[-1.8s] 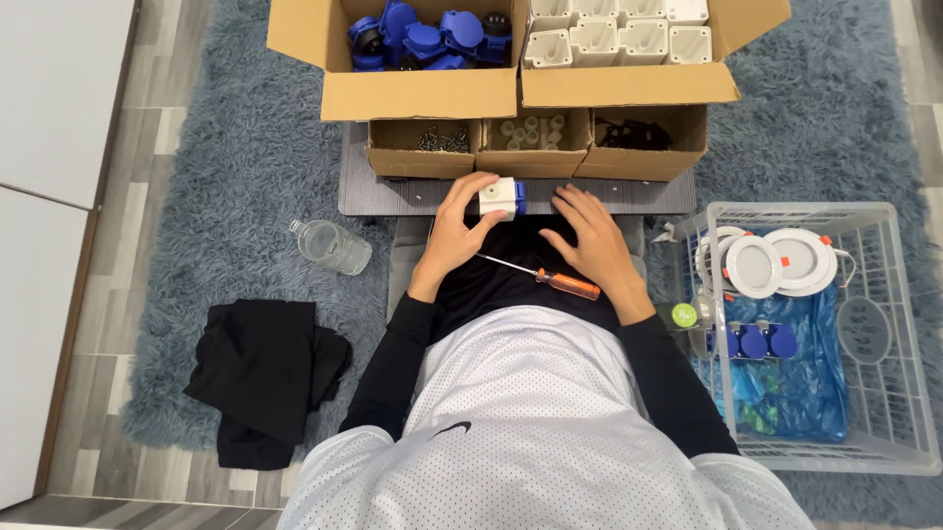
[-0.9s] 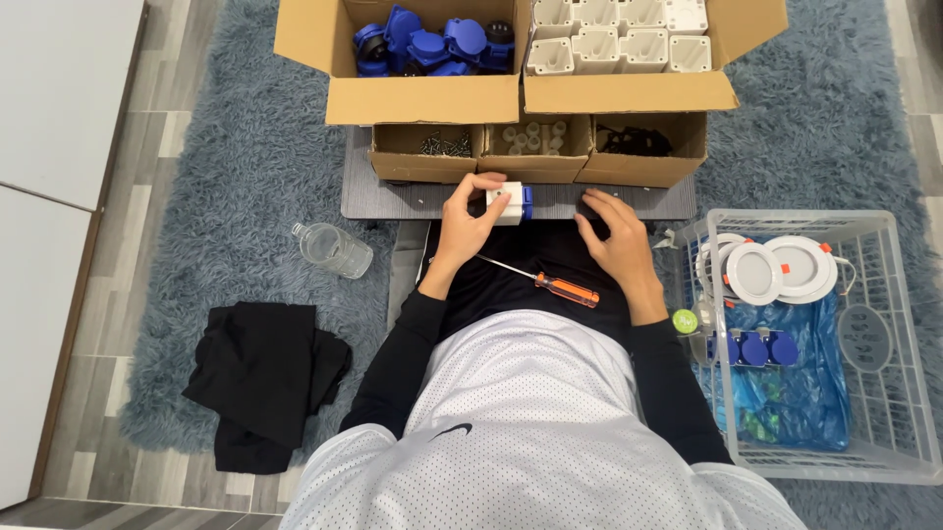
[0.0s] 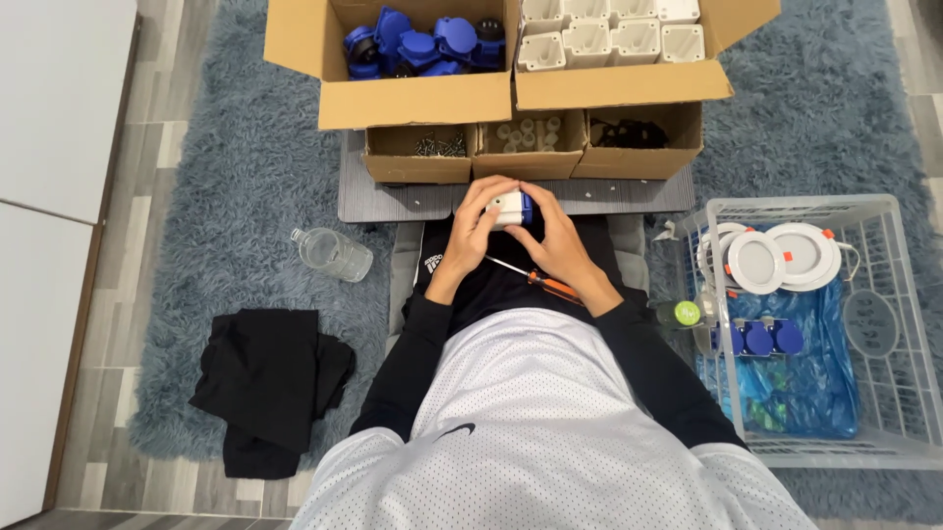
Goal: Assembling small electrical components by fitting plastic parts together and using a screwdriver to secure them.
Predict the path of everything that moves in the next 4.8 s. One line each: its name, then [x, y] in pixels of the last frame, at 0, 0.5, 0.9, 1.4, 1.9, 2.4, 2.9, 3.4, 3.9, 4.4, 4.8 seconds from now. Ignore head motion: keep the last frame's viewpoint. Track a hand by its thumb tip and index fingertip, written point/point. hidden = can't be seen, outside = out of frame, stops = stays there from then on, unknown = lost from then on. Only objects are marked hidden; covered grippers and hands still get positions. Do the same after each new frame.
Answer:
orange-handled screwdriver: [535, 277] [535, 277] [535, 277] [535, 277] [535, 277] [535, 277] [535, 277] [535, 277] [535, 277] [539, 277] [603, 243]
left hand: [500, 205]/[517, 184] [516, 202]/[498, 198] [503, 206]/[516, 189] [522, 202]/[492, 197] [509, 204]/[500, 190] [522, 200]/[506, 186] [512, 191]/[514, 186] [533, 162]/[528, 164] [527, 220]/[525, 197] stops
right hand: [508, 227]/[522, 183] [510, 228]/[523, 186] [510, 228]/[523, 186] [511, 229]/[522, 186] [511, 228]/[522, 185] [511, 228]/[522, 185] [512, 227]/[522, 186] [513, 228]/[525, 186] [529, 242]/[537, 209] [555, 293]/[549, 276] [639, 243]/[636, 232]

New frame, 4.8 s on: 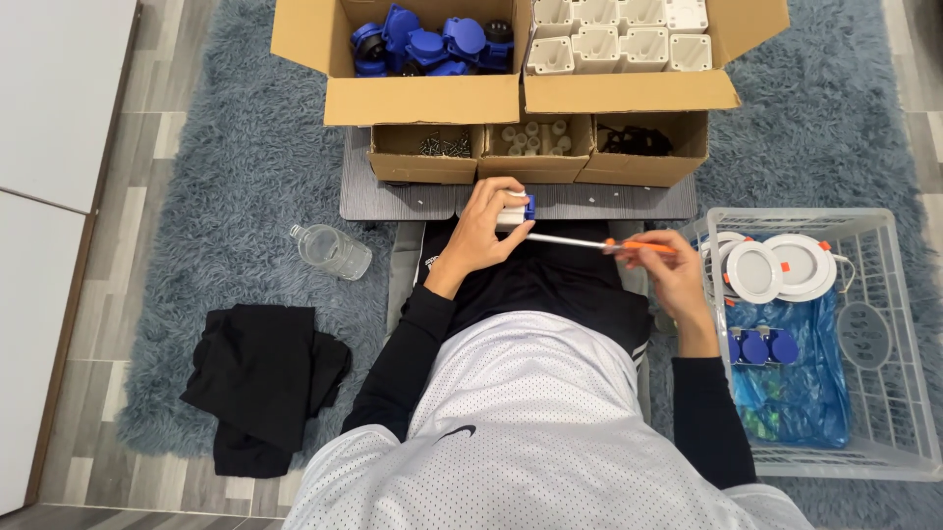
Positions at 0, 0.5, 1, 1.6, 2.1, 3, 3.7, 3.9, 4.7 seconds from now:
right hand: [641, 248]/[637, 237] [668, 240]/[663, 233] [664, 240]/[660, 232] [644, 252]/[650, 238] [643, 244]/[648, 228] [651, 230]/[644, 227] [655, 232]/[648, 232] [655, 239]/[655, 231] [646, 241]/[652, 228]

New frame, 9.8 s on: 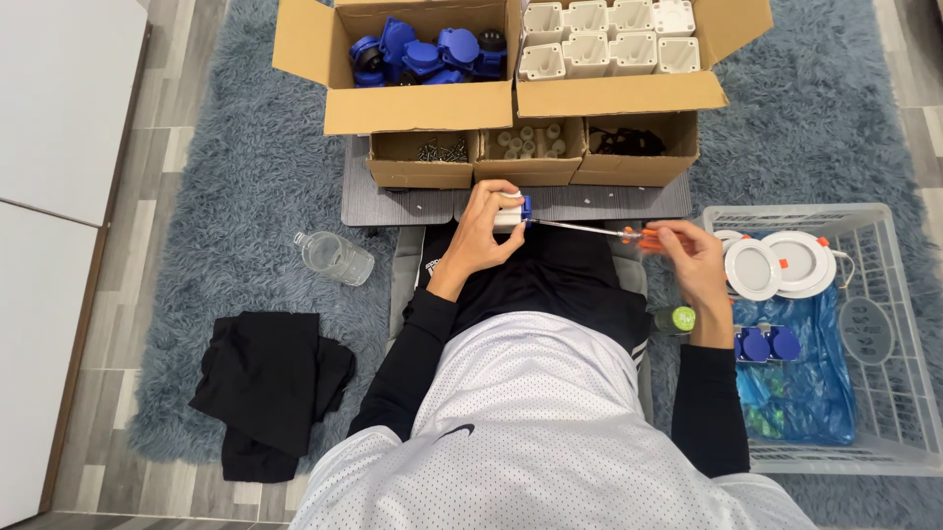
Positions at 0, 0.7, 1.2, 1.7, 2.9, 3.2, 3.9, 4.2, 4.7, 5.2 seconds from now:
left hand: [524, 224]/[522, 204] [539, 224]/[539, 208] [506, 189]/[492, 189] [472, 169]/[444, 179] [518, 235]/[527, 214] [532, 233]/[525, 216] [529, 222]/[524, 216] [528, 221]/[524, 214] stops
right hand: [659, 232]/[651, 225] [672, 238]/[663, 230] [683, 238]/[671, 230] [684, 239]/[676, 227] [674, 224]/[666, 219] [674, 224]/[665, 219] [674, 226]/[665, 219] [667, 223]/[654, 225] [642, 247]/[647, 224] [641, 246]/[647, 225]

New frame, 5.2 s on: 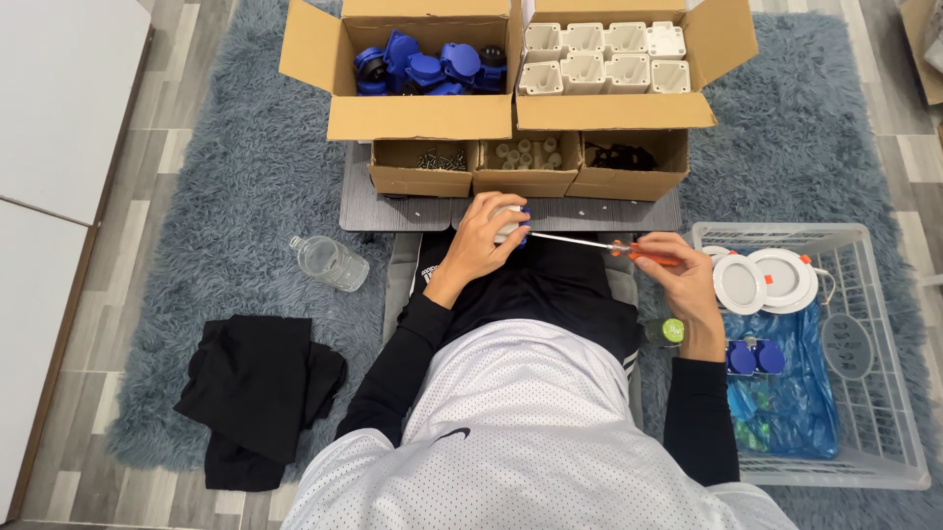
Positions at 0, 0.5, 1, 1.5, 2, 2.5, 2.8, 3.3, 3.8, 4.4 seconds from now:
right hand: [635, 259]/[641, 239] [644, 253]/[650, 233] [645, 245]/[640, 240] [646, 248]/[642, 242] [649, 241]/[641, 239] [656, 239]/[640, 239] [634, 256]/[644, 235] [637, 253]/[641, 235] [635, 252]/[639, 236] [657, 257]/[658, 249]

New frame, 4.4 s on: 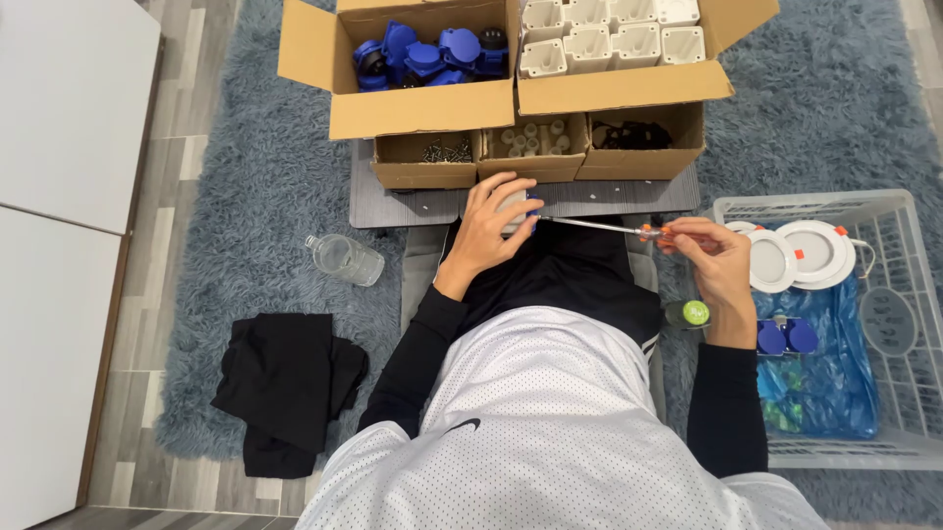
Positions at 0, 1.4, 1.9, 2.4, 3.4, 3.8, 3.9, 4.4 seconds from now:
left hand: [536, 216]/[541, 205] [527, 233]/[526, 185] [525, 232]/[530, 206] stops
right hand: [675, 235]/[676, 226] [690, 226]/[685, 212] [693, 221]/[684, 213] [684, 223]/[676, 215] [650, 241]/[657, 226] [661, 223]/[653, 220] stops

